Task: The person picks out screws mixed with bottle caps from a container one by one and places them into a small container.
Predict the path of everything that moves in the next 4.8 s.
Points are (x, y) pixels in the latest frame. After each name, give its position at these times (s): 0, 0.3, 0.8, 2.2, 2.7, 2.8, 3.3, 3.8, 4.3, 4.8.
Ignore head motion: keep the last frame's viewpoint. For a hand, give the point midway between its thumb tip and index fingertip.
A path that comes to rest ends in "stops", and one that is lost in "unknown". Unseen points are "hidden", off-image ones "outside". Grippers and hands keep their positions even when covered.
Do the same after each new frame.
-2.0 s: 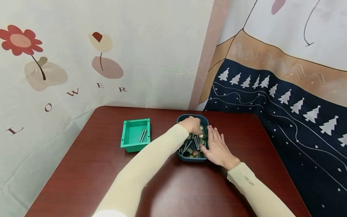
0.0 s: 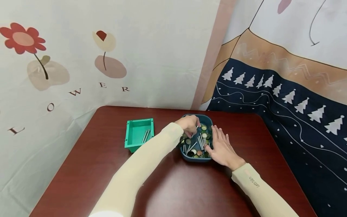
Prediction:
silver screw: (196, 128) (194, 129) (193, 130) (160, 125) (150, 126) (148, 126) (141, 129) (139, 132) (138, 139) (134, 139)
left hand: (193, 131) (192, 130) (190, 130) (157, 126) (147, 126) (145, 126) (138, 129) (139, 130) (140, 129) (145, 123)

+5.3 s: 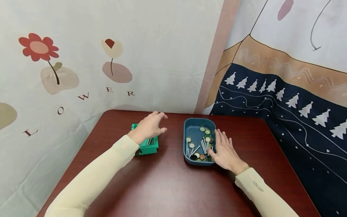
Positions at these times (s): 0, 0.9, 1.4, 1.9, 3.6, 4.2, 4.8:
left hand: (162, 124) (184, 127) (193, 132) (199, 137) (201, 142) (195, 144) (195, 136)

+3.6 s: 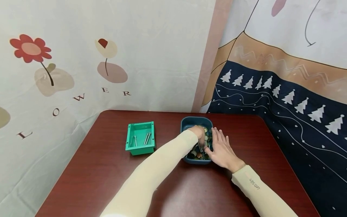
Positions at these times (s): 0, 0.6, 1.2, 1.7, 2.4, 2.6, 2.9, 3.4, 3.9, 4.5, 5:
silver screw: hidden hidden hidden (189, 136) (189, 131) (187, 131) (185, 129) (177, 129) (169, 128) (158, 125) (150, 125)
left hand: (198, 141) (193, 142) (193, 135) (189, 138) (187, 131) (185, 131) (184, 131) (175, 129) (167, 128) (156, 125) (148, 125)

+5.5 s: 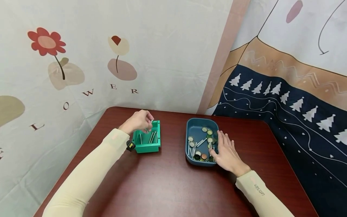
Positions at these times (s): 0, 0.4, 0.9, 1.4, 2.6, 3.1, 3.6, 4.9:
silver screw: (150, 125) (146, 128) (145, 135) (149, 137) stops
left hand: (147, 124) (145, 127) (144, 127) (147, 125) (160, 121) (169, 126) (177, 129) (199, 135)

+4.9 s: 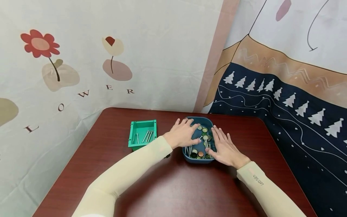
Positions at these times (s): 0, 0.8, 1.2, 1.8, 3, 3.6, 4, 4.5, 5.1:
silver screw: hidden hidden hidden hidden hidden (192, 137) (191, 133) (183, 130) (166, 127)
left hand: (196, 133) (198, 138) (198, 139) (197, 138) (191, 138) (191, 134) (190, 132) (182, 128) (166, 125)

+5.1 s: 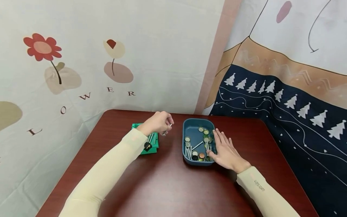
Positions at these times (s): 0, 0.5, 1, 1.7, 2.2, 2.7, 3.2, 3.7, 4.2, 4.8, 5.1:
silver screw: (168, 129) (155, 128) (147, 128) (142, 136) stops
left hand: (167, 127) (156, 125) (147, 127) (143, 130) (146, 125) (155, 121) (165, 124) (177, 127) (186, 129) (196, 133) (200, 136)

